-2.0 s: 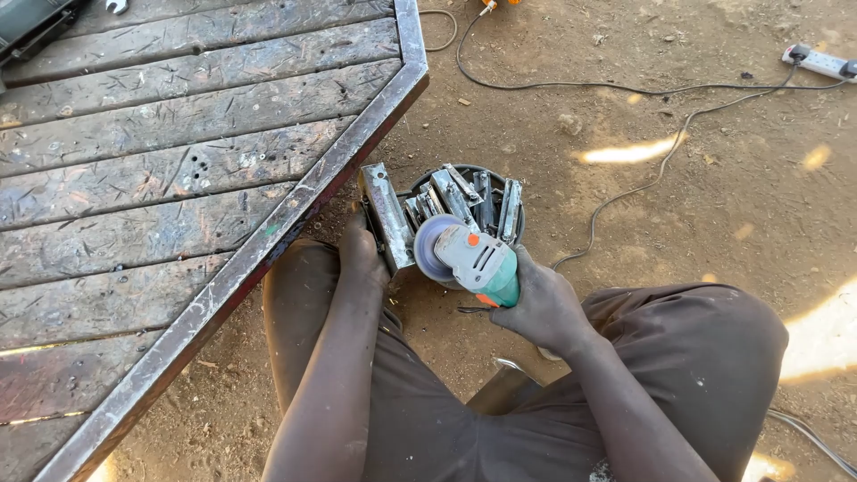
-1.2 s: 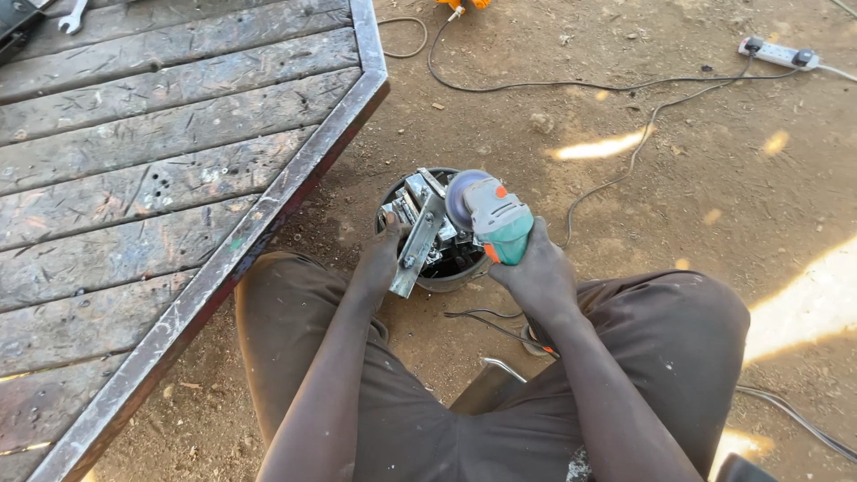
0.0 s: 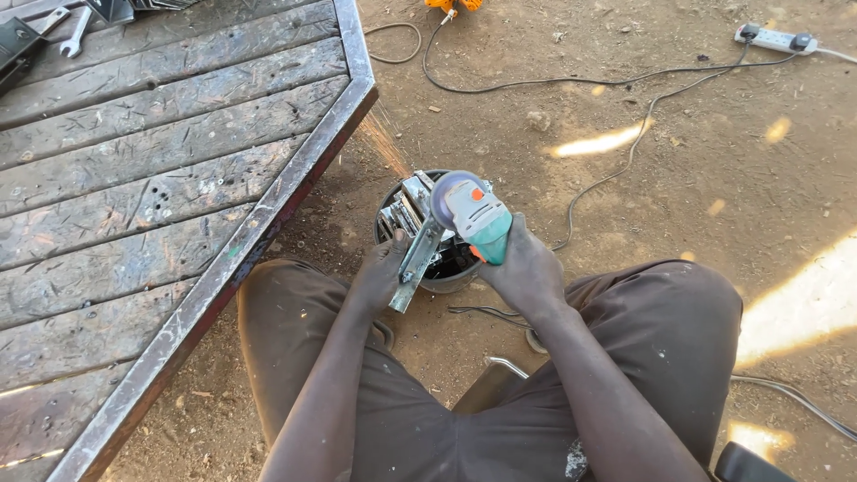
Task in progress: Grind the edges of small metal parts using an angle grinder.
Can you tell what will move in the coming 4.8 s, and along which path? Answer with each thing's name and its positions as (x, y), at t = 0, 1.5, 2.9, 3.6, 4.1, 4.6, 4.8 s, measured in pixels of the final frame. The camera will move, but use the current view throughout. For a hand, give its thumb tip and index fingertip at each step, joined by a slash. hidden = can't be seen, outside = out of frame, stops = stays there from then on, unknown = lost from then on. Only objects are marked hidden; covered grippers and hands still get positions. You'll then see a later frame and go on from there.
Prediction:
teal angle grinder: (487, 234) (486, 238) (479, 245) (468, 275) (481, 249) (461, 252) (460, 249)
metal angle bracket: (419, 258) (416, 244) (410, 233) (375, 212) (363, 218) (371, 224) (377, 222)
left hand: (404, 223)/(431, 245) (377, 219)/(421, 227) (349, 220)/(412, 222) (316, 214)/(375, 187) (350, 206)/(354, 209) (364, 210)/(369, 228) (366, 214)/(371, 232)
right hand: (480, 265)/(508, 238) (473, 271)/(501, 243) (476, 283)/(495, 247) (476, 315)/(480, 266) (484, 288)/(502, 250) (468, 286)/(483, 253) (463, 284)/(480, 248)

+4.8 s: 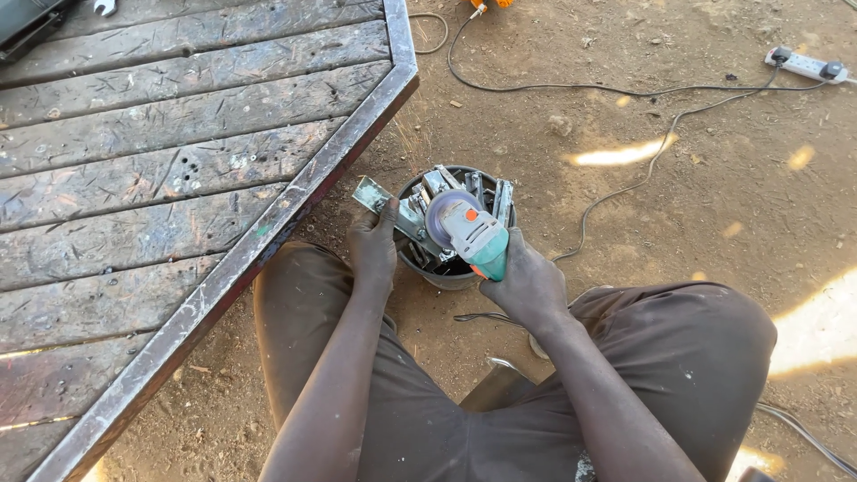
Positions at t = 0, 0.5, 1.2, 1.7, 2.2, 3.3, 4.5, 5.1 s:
teal angle grinder: (486, 249) (482, 254) (477, 260) (474, 262) (484, 259) (526, 242) (557, 238) (505, 255)
metal angle bracket: (399, 214) (386, 210) (378, 213) (378, 210) (376, 214) (273, 191) (413, 254) (412, 211)
left hand: (389, 205)/(392, 223) (375, 205)/(380, 219) (362, 206)/(368, 220) (364, 206)/(370, 215) (358, 200)/(364, 207) (246, 188)/(260, 190) (389, 226)/(404, 248) (400, 187)/(411, 192)
right hand: (486, 285)/(506, 249) (492, 291)/(503, 253) (487, 297)/(499, 253) (484, 299)/(496, 254) (491, 298)/(505, 252) (507, 275)/(543, 251) (526, 266)/(563, 232) (496, 291)/(505, 246)

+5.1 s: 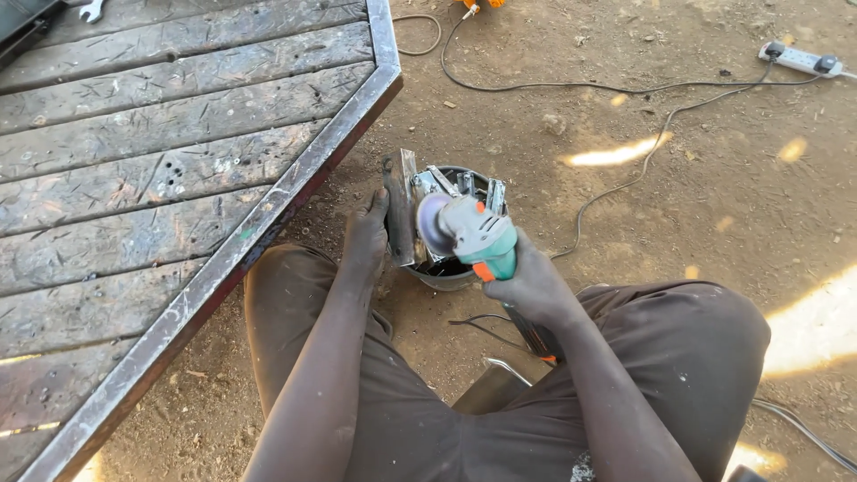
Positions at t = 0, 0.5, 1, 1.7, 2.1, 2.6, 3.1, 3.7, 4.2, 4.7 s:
teal angle grinder: (493, 252) (486, 256) (480, 269) (479, 262) (480, 261) (477, 261) (476, 269) (483, 254) (509, 234) (504, 240)
metal angle bracket: (400, 210) (408, 216) (402, 225) (407, 247) (404, 244) (402, 243) (401, 237) (400, 234) (415, 246) (424, 257)
left hand: (388, 186)/(399, 191) (399, 193)/(409, 199) (404, 202)/(414, 206) (395, 219)/(401, 231) (388, 223)/(392, 235) (385, 229)/(393, 232) (387, 224)/(395, 226) (379, 225)/(390, 226) (406, 220)/(413, 230) (418, 230)/(426, 240)
right hand: (483, 288)/(493, 244) (471, 292)/(477, 248) (473, 306)/(475, 263) (468, 299)/(487, 253) (474, 295)/(493, 248) (471, 301)/(489, 248) (471, 306)/(485, 252) (483, 294)/(498, 243) (495, 267)/(526, 237) (489, 273)/(519, 241)

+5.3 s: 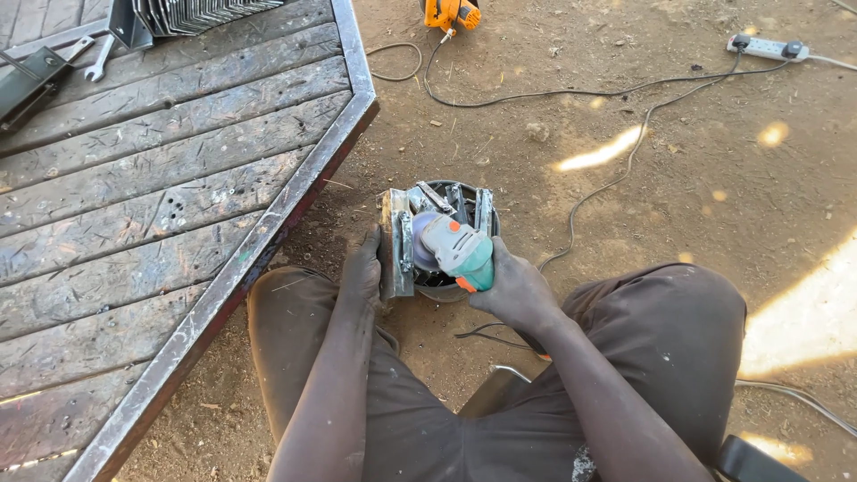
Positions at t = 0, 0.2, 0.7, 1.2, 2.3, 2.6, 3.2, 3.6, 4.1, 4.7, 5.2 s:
teal angle grinder: (470, 262) (466, 271) (500, 269) (486, 269) (492, 251) (480, 256) (457, 242) (456, 240) (451, 243) (447, 243) (456, 245)
metal angle bracket: (398, 244) (379, 230) (391, 245) (402, 235) (377, 205) (369, 216) (377, 226) (387, 239) (388, 243) (392, 246) (397, 251)
left hand: (381, 221)/(392, 233) (353, 209)/(369, 221) (372, 219)/(391, 231) (379, 211)/(397, 225) (389, 228)/(378, 206) (364, 235)/(366, 217) (384, 246)/(380, 225) (390, 256)/(386, 235) (384, 262)/(390, 243) (388, 265)/(392, 247) (386, 259)/(394, 256)
right hand: (473, 300)/(485, 261) (476, 309)/(485, 266) (484, 274)/(487, 248) (480, 266)/(465, 266) (474, 262)/(479, 237) (463, 265)/(467, 238) (446, 272)/(467, 236) (451, 272)/(475, 242) stops

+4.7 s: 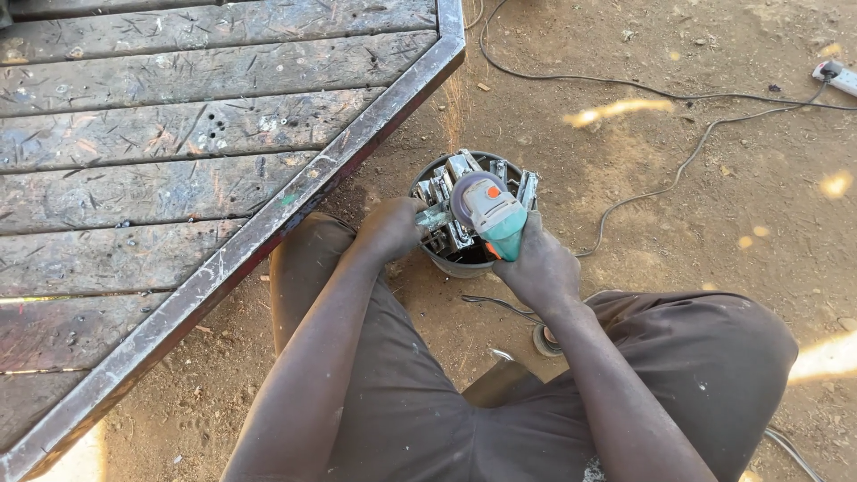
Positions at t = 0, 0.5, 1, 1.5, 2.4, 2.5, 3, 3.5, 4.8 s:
teal angle grinder: (501, 229) (509, 232) (522, 257) (527, 254) (512, 262) (508, 264) (505, 267) (537, 248) (595, 296)
metal angle bracket: (433, 216) (439, 224) (438, 206) (434, 195) (421, 171) (423, 173) (423, 168) (414, 225) (404, 224)
left hand: (426, 235)/(432, 217) (426, 230)/(434, 228) (424, 214)/(436, 212) (431, 210)/(440, 197) (395, 147)/(378, 146) (397, 145)/(381, 140) (401, 141)/(391, 142) (414, 210)/(392, 205) (401, 252)/(405, 239)
right hand: (499, 265)/(525, 233) (497, 265)/(523, 238) (509, 263)/(513, 238) (510, 260)/(516, 236) (505, 257)/(490, 250) (503, 260)/(485, 254) (492, 266)/(493, 253) (524, 241)/(524, 225) (591, 279)/(565, 276)

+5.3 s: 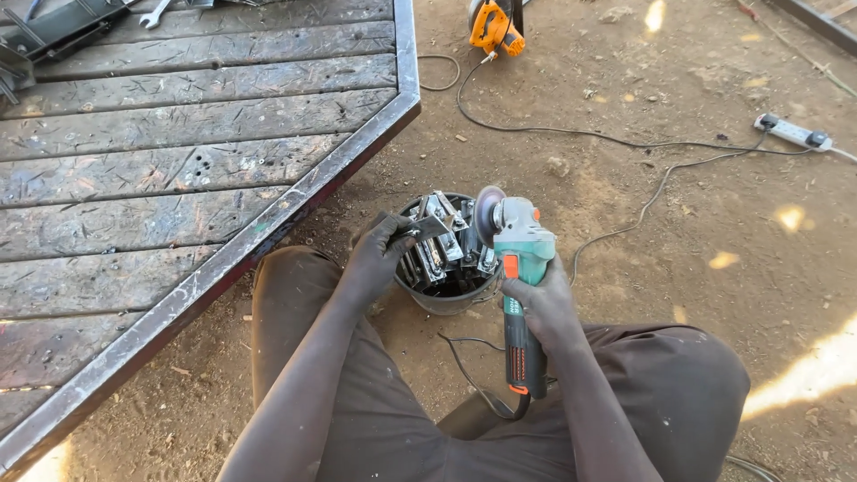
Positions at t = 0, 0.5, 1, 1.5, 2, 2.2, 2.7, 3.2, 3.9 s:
teal angle grinder: (522, 272) (507, 268) (508, 281) (491, 289) (484, 293) (480, 285) (537, 274) (572, 272) (571, 257)
metal angle bracket: (422, 230) (411, 222) (397, 230) (406, 232) (405, 231) (405, 230) (390, 258) (466, 257) (472, 232)
left hand: (415, 243)/(414, 232) (403, 237)/(408, 230) (381, 209)/(392, 220) (384, 220)/(393, 223) (399, 212)/(408, 223) (399, 215)/(408, 227) (386, 230)/(382, 238) (479, 256)/(459, 236) (468, 261)/(461, 238)
right hand: (498, 285)/(521, 259) (481, 280)/(500, 251) (493, 267)/(488, 269) (475, 280)/(473, 274) (464, 299)/(473, 275) (457, 298)/(472, 266) (528, 253)/(541, 255) (574, 248)/(569, 253) (567, 236)/(562, 245)

